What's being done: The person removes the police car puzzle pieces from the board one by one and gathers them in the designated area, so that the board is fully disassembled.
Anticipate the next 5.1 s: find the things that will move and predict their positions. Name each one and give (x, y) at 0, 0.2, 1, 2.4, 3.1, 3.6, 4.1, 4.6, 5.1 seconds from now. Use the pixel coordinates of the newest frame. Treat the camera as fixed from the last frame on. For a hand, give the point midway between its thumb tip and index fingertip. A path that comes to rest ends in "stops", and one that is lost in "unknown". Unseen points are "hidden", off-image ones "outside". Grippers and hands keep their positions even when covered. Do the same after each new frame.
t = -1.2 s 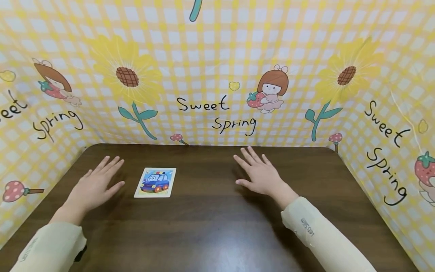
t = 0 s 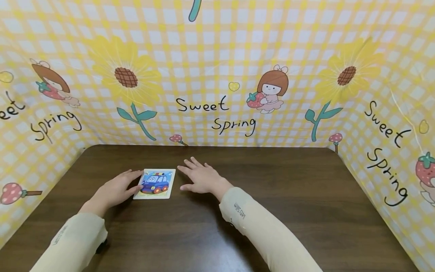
police car puzzle board: (155, 184) (155, 184) (159, 188) (190, 193) (209, 202) (223, 211) (231, 222) (234, 225) (234, 226)
left hand: (138, 179) (139, 180) (146, 184) (172, 194) (191, 199) (202, 210) (209, 221) stops

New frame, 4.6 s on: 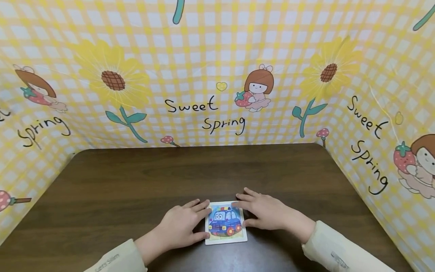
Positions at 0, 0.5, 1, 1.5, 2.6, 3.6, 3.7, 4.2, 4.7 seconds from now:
light blue and yellow corner puzzle piece: (214, 211) (214, 211) (214, 211) (212, 207) (213, 208) (211, 209) (211, 209) (211, 207) (224, 204)
right hand: (229, 212) (216, 204) (211, 211) (208, 212) (208, 211) (208, 207) (207, 207) (207, 204) (218, 200)

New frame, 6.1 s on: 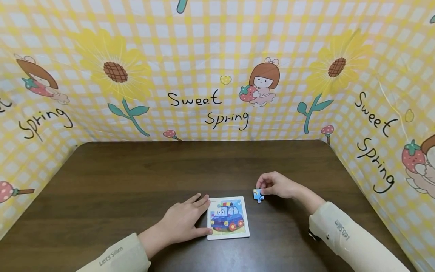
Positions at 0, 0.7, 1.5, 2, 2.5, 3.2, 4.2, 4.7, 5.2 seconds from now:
puzzle piece with red siren: (226, 204) (226, 204) (226, 204) (225, 204) (225, 203) (225, 203) (224, 203) (229, 198) (240, 193)
right hand: (252, 190) (248, 187) (220, 200) (215, 206) (214, 208) (214, 206) (216, 202) (220, 197) (231, 191)

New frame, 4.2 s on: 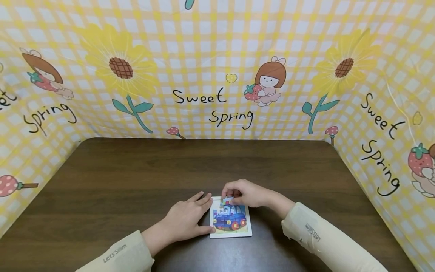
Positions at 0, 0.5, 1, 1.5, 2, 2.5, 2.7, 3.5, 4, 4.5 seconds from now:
puzzle piece with red siren: (228, 202) (232, 197) (244, 192) (261, 188) (276, 187) (279, 190) stops
right hand: (219, 200) (223, 195) (234, 190) (251, 187) (266, 186) (269, 189) (269, 188) (254, 186) (233, 195) (230, 206)

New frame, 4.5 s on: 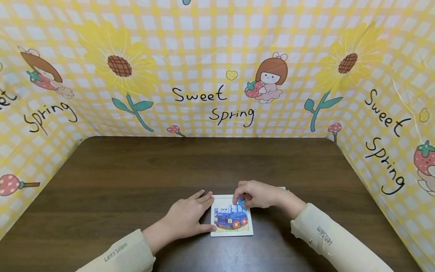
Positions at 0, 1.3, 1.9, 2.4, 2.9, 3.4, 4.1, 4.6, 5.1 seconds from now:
sky blue corner puzzle piece: (241, 202) (240, 201) (243, 199) (253, 195) (266, 191) (282, 185) (297, 187) (299, 189) (298, 191)
right hand: (231, 205) (230, 199) (234, 195) (243, 191) (256, 187) (272, 182) (287, 182) stops

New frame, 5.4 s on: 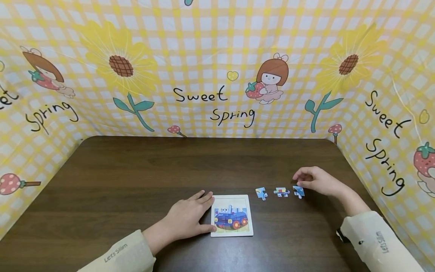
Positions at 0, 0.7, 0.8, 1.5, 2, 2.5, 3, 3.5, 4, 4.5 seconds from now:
blue puzzle piece with car eyes: (221, 213) (221, 213) (221, 213) (221, 213) (221, 213) (221, 212) (221, 211) (221, 212) (222, 211) (231, 206)
right hand: (286, 181) (246, 183) (240, 185) (218, 204) (219, 210) (219, 210) (216, 209) (214, 209) (216, 207) (225, 203)

